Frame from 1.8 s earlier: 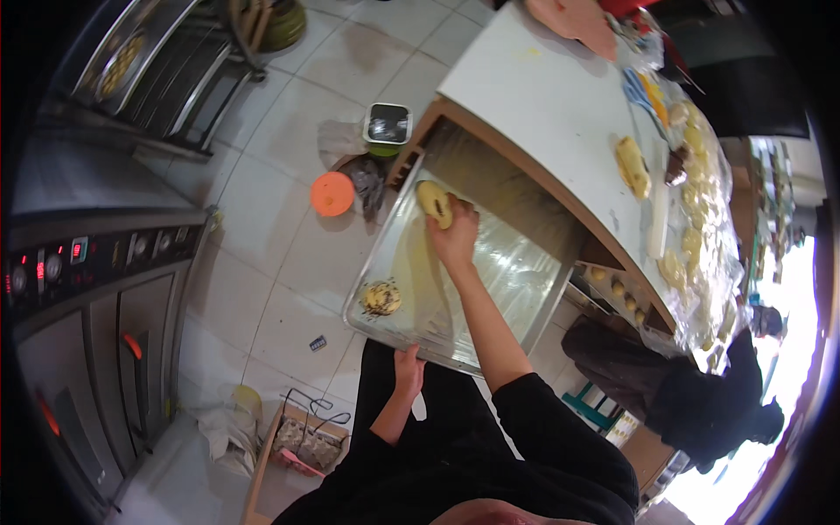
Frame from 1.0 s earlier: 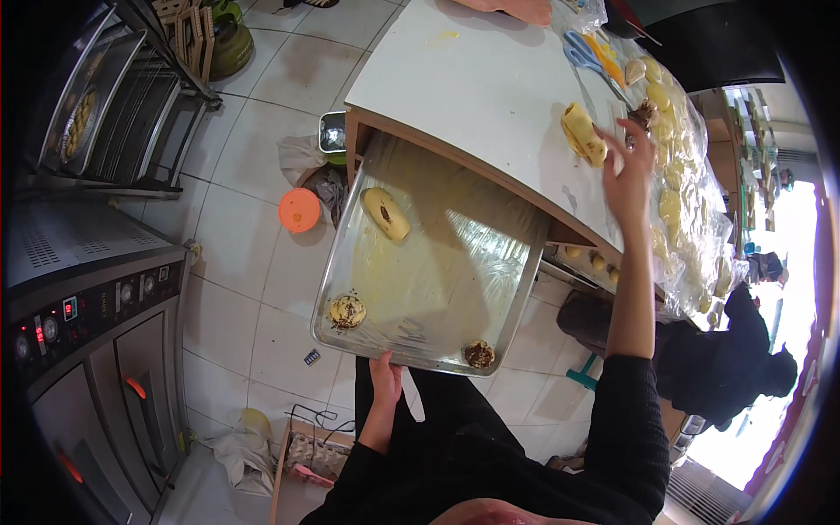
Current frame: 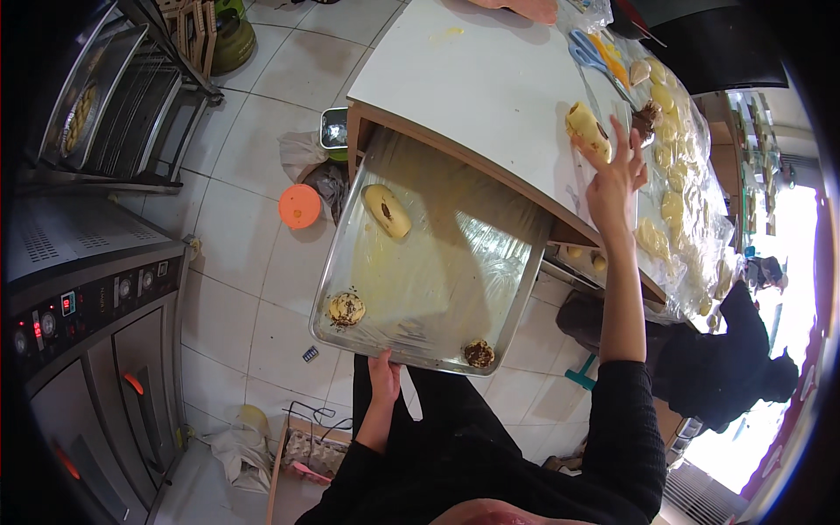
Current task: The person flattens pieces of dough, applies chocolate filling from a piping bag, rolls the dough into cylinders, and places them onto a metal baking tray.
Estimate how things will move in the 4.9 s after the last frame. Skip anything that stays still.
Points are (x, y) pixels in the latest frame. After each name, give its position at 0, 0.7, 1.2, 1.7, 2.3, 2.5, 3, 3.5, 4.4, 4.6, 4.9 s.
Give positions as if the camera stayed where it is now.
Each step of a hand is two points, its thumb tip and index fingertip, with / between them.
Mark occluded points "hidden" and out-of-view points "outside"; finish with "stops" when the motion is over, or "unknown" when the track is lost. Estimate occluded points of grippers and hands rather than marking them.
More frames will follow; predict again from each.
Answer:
metal baking tray: (430, 253) (433, 255) (431, 258) (431, 262) (431, 261) (432, 260) (430, 261) (434, 260) (505, 227) (506, 218) (488, 212)
chocolate-filled dough roll: (588, 133) (582, 126) (587, 126) (464, 285) (434, 284) (439, 289) (439, 288) (436, 286) (470, 198) hidden hidden
left hand: (388, 350)/(382, 335) (387, 349)/(381, 334) (387, 348)/(381, 333) (389, 348)/(381, 332) (388, 350)/(380, 334) (389, 350)/(382, 335) (390, 351)/(383, 333) (389, 351)/(381, 333) (419, 241)/(420, 235) (419, 212)/(412, 210) (409, 186)/(400, 192)
right hand: (601, 181)/(574, 148) (575, 145)/(586, 122) (583, 145)/(585, 124) (456, 299)/(459, 279) (428, 296)/(446, 277) (433, 300)/(451, 279) (435, 300)/(451, 278) (428, 299)/(449, 276) (512, 349)/(526, 340) (528, 356)/(540, 351) (554, 371)/(552, 376)

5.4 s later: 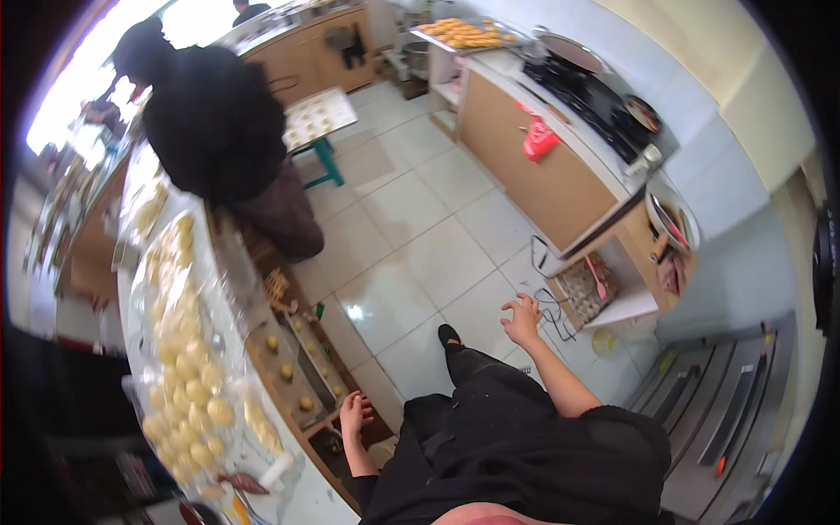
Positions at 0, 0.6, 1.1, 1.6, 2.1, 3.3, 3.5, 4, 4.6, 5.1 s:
clear plastic sheet: (184, 374) (184, 374) (184, 374) (184, 374) (184, 374) (210, 402) (209, 404) (189, 397) stops
left hand: (359, 395)/(361, 391) (466, 241)/(464, 238) (445, 163)/(442, 160) (453, 148)/(447, 147) (439, 243)/(430, 245) (396, 423)/(396, 431) (389, 418)/(390, 425) (375, 432)/(378, 438) (352, 441)/(354, 448) (345, 458)/(346, 465)
right hand: (503, 315)/(505, 318) (574, 273)/(576, 281) (551, 197)/(554, 194) (542, 164)/(537, 168) (529, 165)/(531, 177) (137, 391)/(142, 377) (137, 396)/(142, 397) (150, 352)/(153, 357) (171, 317)/(169, 329) (170, 319)/(167, 327)

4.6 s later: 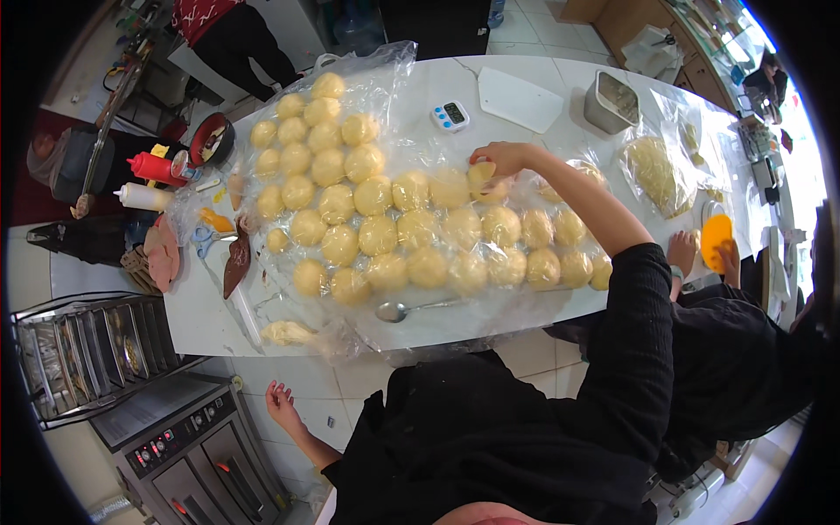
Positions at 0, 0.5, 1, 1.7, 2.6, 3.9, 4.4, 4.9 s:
piece of yellow dough: (486, 179) (487, 171) (572, 134) (190, 331) (199, 324) (227, 305) stops
white rolling pin: (244, 310) (244, 310) (244, 310) (244, 310) (232, 323) (201, 292) (210, 312) (224, 351)
left hand: (277, 389)/(273, 381) (264, 374)/(260, 365) (219, 343)/(216, 335) (186, 370)/(184, 363) (209, 329)/(192, 305) (192, 276)/(178, 256) (205, 289)/(190, 270) (218, 353)/(212, 344)
right hand: (485, 190)/(475, 165) (487, 177)/(479, 160) (608, 148)/(590, 122) (213, 326)/(192, 308) (251, 340)/(253, 328) (221, 283)/(233, 285) (218, 291)/(219, 268) (222, 307)/(216, 285)

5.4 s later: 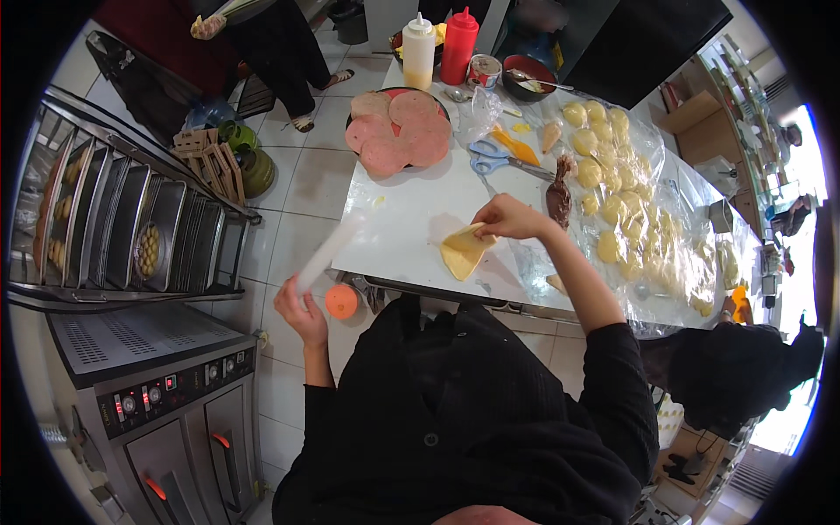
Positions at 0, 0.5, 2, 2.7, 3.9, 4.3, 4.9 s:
piece of yellow dough: (465, 251) (474, 207) (468, 237) stops
white rolling pin: (328, 252) (331, 236) (469, 228) (461, 284) hidden hidden hidden
left hand: (312, 289)/(300, 274) (313, 273)/(301, 259) (452, 208)/(453, 198) (440, 282)/(440, 253) (561, 290)/(572, 261) (577, 500)/(600, 487) outside
right hand: (479, 236)/(475, 230) (477, 251)/(473, 223) (492, 209)/(499, 210) (483, 294)/(490, 268) (492, 490)/(503, 503) outside outside

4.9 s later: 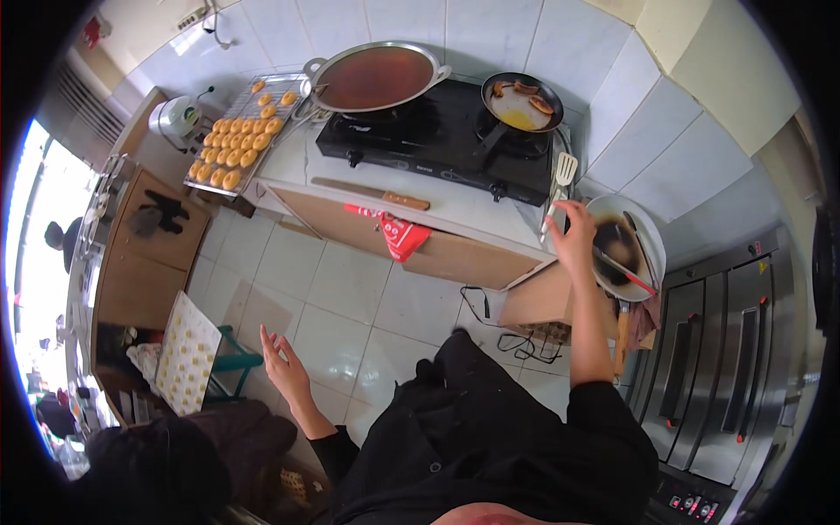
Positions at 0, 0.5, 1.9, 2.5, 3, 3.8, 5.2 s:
fried banana piece: (541, 105) (538, 104) (254, 416) outside outside outside outside
left hand: (282, 339)/(263, 328) (278, 266)/(266, 262) outside outside outside outside outside
right hand: (549, 219)/(556, 205) (544, 118)/(549, 107) (253, 391)/(257, 407) outside outside outside outside

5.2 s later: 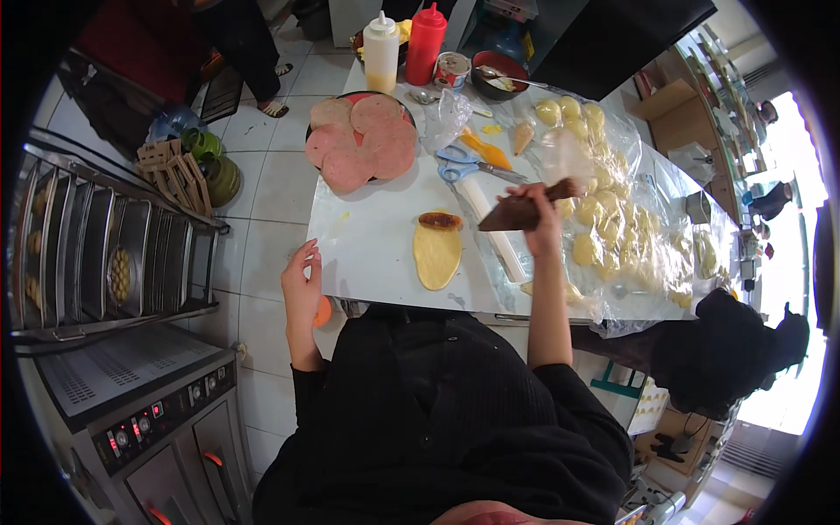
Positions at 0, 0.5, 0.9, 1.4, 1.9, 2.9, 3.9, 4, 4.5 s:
chocolate piping bag: (522, 210) (465, 215) (465, 209) (474, 205) (480, 205) (496, 223) (517, 217) stops
yellow cream piping bag: (572, 294) (572, 294) (572, 294) (572, 294) (572, 294) (572, 294) (572, 294) (572, 294) (552, 292)
left hand: (315, 256)/(313, 241) (301, 273)/(299, 261) (302, 275)/(298, 263) (302, 277)/(297, 265) (303, 272)/(299, 260) (322, 235)/(319, 221) (342, 230)/(342, 215) (340, 232)/(341, 218) (350, 227)/(352, 214)
right hand: (539, 190)/(531, 198) (480, 194)/(472, 214) (465, 192)/(463, 206) (467, 193)/(466, 197) (477, 193)/(477, 194) (536, 190)/(526, 211) (552, 234)/(547, 248) (573, 268)/(560, 294) (573, 285)/(579, 285)

